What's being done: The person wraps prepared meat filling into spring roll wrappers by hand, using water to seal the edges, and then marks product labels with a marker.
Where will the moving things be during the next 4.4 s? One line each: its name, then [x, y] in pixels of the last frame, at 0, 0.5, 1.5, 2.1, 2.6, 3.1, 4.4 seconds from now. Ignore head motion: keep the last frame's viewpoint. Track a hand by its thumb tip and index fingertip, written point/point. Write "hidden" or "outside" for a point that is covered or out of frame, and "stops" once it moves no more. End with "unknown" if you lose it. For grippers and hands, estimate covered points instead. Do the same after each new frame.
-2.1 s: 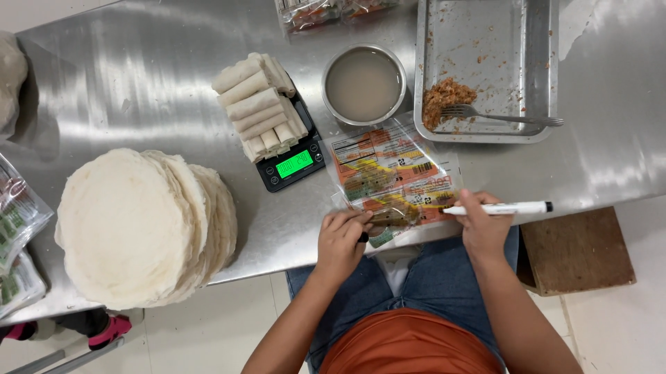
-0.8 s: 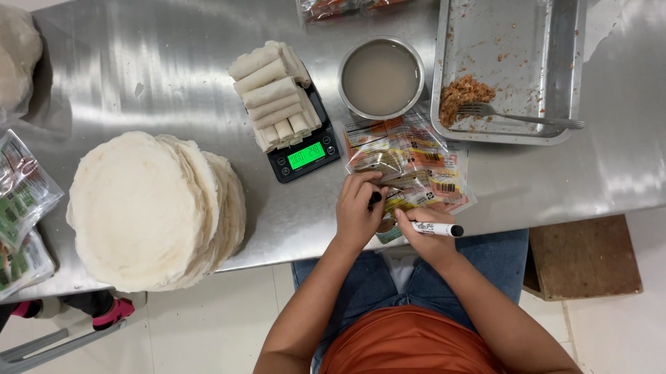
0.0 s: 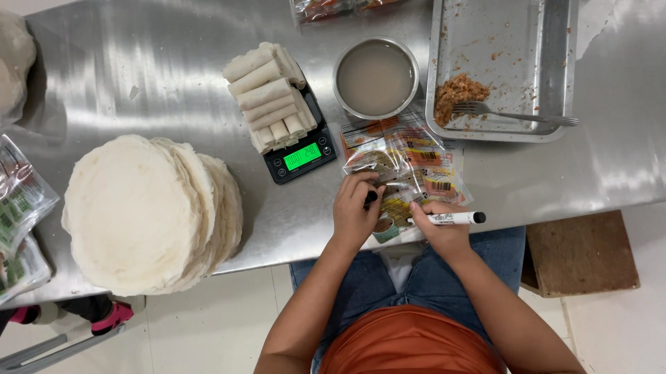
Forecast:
white marker pen: [450, 218] [447, 221] [436, 231] [470, 212] [470, 213] [470, 213] [405, 241]
black marker cap: [370, 198] [370, 197] [369, 196] [366, 196] [367, 196] [365, 197] [374, 235]
left hand: [383, 186]/[375, 195] [383, 186]/[374, 197] [382, 186]/[373, 195] [380, 185]/[372, 196] [381, 187]/[372, 196] [380, 186]/[372, 195] [381, 233]/[387, 231]
right hand: [411, 204]/[419, 221] [409, 204]/[417, 220] [397, 220]/[405, 233] [429, 200]/[436, 214] [427, 202]/[434, 215] [430, 198]/[435, 214] [400, 247]/[395, 233]

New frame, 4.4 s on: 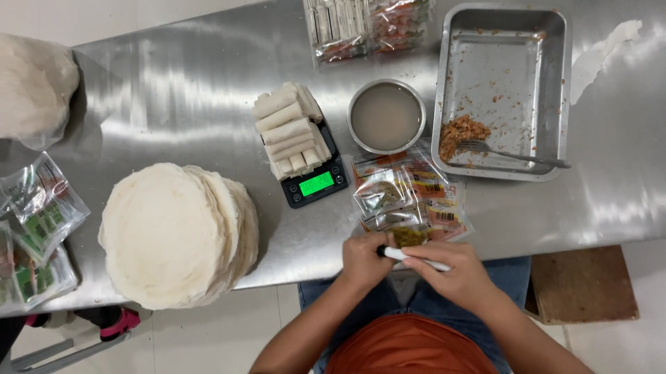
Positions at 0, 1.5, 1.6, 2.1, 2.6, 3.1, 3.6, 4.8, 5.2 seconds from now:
white marker pen: [415, 259] [357, 131] [357, 131] [357, 131] [357, 131] [357, 131] [357, 131] [368, 148] [433, 217]
black marker cap: [382, 250] [343, 97] [343, 97] [343, 97] [343, 97] [343, 97] [343, 97] [352, 127] [391, 224]
stack of orange printed plastic bags: [408, 195] [404, 228] [408, 233] [410, 237] [487, 202] [635, 145] [618, 141] stops
pork lumpia plastic bag: hidden hidden hidden outside outside [422, 227] [379, 208] [414, 216] [417, 211]
left hand: [389, 248]/[395, 247] [408, 288]/[409, 289] [413, 296]/[412, 309] [386, 2]/[358, 20] outside [394, 206]/[430, 186] [430, 235]/[432, 195] [384, 233]/[380, 212] [402, 235]/[387, 223]
right hand: [408, 264]/[403, 250] [397, 213]/[389, 177] [397, 221]/[385, 184] [401, 218]/[399, 205] [523, 177]/[503, 174] outside [486, 209]/[478, 202] [372, 175]/[370, 171] [440, 212]/[444, 202]

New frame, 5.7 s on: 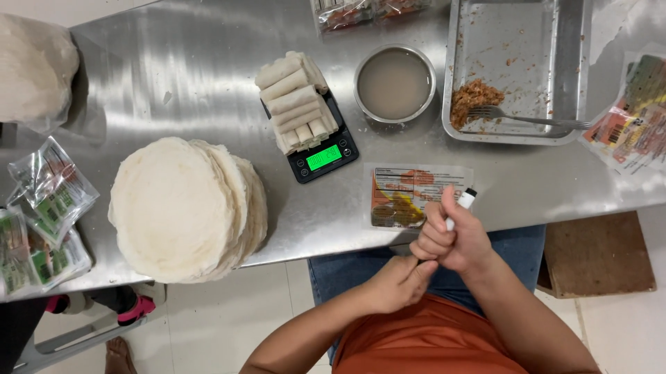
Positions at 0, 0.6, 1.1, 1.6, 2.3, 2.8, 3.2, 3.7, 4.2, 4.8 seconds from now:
white marker pen: [455, 213] [459, 182] [422, 203] [420, 203] [436, 203] [438, 200] [419, 214] [435, 207] [470, 220] [468, 220]
black marker cap: [403, 236] [418, 268] hidden hidden hidden hidden hidden hidden hidden hidden
left hand: [434, 263]/[420, 291] [432, 275]/[406, 274] [410, 270]/[404, 260] [409, 269]/[404, 259] [409, 268]/[404, 260] [412, 269]/[410, 257] [413, 272]/[411, 255] [413, 272]/[412, 252] [429, 269]/[429, 258] [431, 271]/[431, 258]
right hand: [449, 188]/[444, 232] [494, 151]/[423, 182] [390, 198]/[400, 211] [387, 200]/[397, 215] [402, 201]/[413, 221] [403, 199]/[412, 214] [386, 210]/[402, 230] [399, 205]/[404, 217] [434, 206]/[439, 227] [430, 207]/[437, 230]

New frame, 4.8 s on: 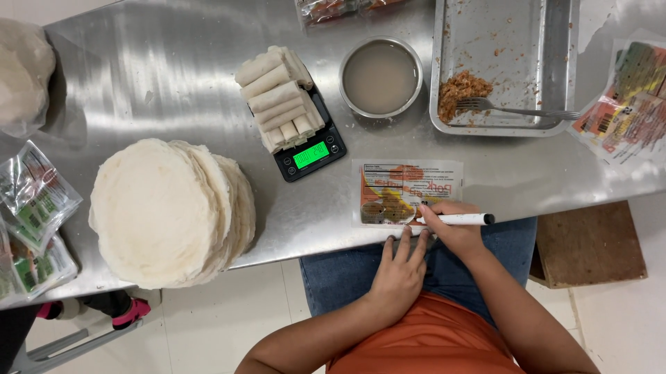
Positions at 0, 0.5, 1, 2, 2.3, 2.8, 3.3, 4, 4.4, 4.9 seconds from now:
white marker pen: [458, 219] [460, 222] [477, 208] [409, 241] [387, 254] [368, 141] [361, 136] stops
black marker cap: hidden hidden [413, 250] [374, 242] [356, 253] [345, 126] [332, 117] stops
pork lumpia plastic bag: [409, 192] [409, 192] [409, 192] [409, 192] [409, 192] [399, 205] [370, 214] [347, 225] stops
bunch of spring rolls: [274, 95] [274, 95] [274, 95] [274, 95] [274, 95] [274, 95] [274, 95] [263, 117] [252, 106] [300, 99]
left hand: [424, 269]/[424, 256] [423, 267]/[422, 256] [414, 258]/[407, 259] [385, 233]/[385, 242] [365, 249]/[367, 253] [358, 220]/[353, 209] [315, 201]/[288, 175] [227, 113]/[234, 98] [234, 110]/[233, 92] [288, 80]/[273, 70]
right hand: [421, 205]/[428, 228] [425, 206]/[431, 224] [438, 197]/[443, 216] [402, 243]/[394, 237] [380, 254]/[373, 251] [384, 166]/[371, 151] [367, 186]/[369, 181] [295, 97]/[294, 78] [265, 95]/[267, 64] [316, 83]/[323, 60]

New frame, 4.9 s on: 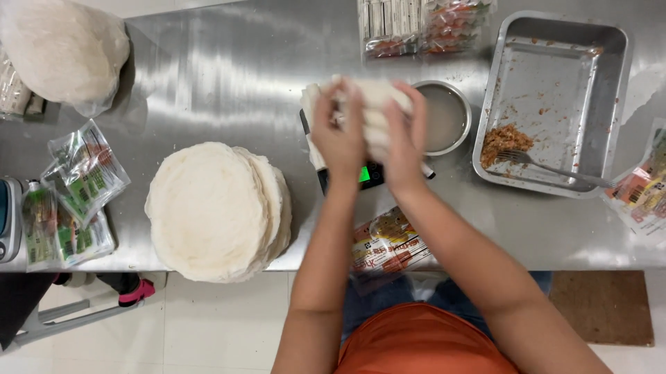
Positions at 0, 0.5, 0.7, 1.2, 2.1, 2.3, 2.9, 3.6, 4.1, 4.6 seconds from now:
bunch of spring rolls: [375, 116] [476, 221] [486, 220] [481, 237] [462, 245] [466, 247] [455, 246] [448, 243] [462, 246] [448, 250]
left hand: [356, 95]/[341, 83] [488, 199]/[485, 195] [482, 206]/[461, 188] [473, 241]/[468, 222] [467, 237]/[466, 225] [480, 249]/[478, 232] [475, 237]/[474, 226] [470, 234]/[460, 233] [475, 245]/[465, 241] [441, 230]/[447, 229]
right hand: [387, 103]/[395, 82] [485, 228]/[499, 224] [495, 226]/[504, 208] [488, 250]/[494, 227] [487, 248]/[492, 231] [482, 259]/[488, 242] [511, 234]/[520, 216] [493, 237]/[501, 221] [485, 252]/[488, 235] [442, 277]/[457, 223]

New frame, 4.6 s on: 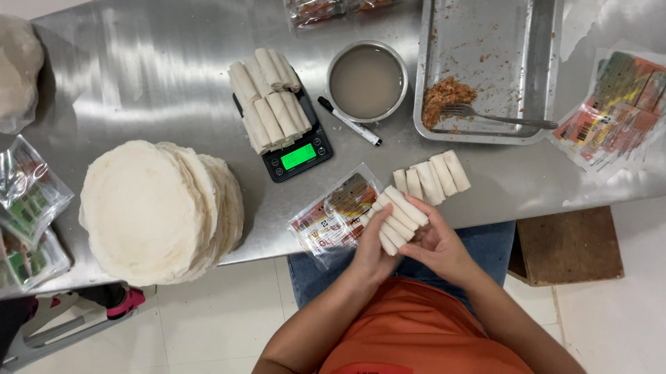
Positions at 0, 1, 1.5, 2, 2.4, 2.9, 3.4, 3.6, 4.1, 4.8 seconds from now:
pork lumpia plastic bag: [335, 215] [343, 199] [344, 201] [340, 205] [377, 207] [382, 228] [381, 225] [373, 223] [376, 216] [368, 207]
bunch of spring rolls: [399, 220] [429, 209] [407, 237] [398, 244] [375, 203] [359, 216] [362, 211] [353, 209] [359, 195] [349, 182]
bunch of spring rolls: [433, 177] [433, 177] [433, 177] [433, 177] [433, 177] [433, 177] [433, 177] [433, 177] [433, 177] [446, 157]
left hand: [391, 201]/[402, 198] [373, 217]/[379, 208] [390, 213]/[391, 211] [401, 232]/[406, 224] [424, 263]/[425, 252] [340, 236]/[347, 242] [396, 260]/[410, 259] [402, 262]/[406, 257] [340, 206]/[324, 220] [442, 172]/[441, 157]
right hand: [400, 248]/[409, 192] [426, 238]/[456, 190] [407, 261]/[421, 214] [399, 269]/[404, 216] [394, 185]/[370, 191] [370, 240]/[381, 193] [396, 258]/[399, 227] [386, 259]/[386, 218] [378, 245]/[371, 226] [430, 185]/[438, 173]

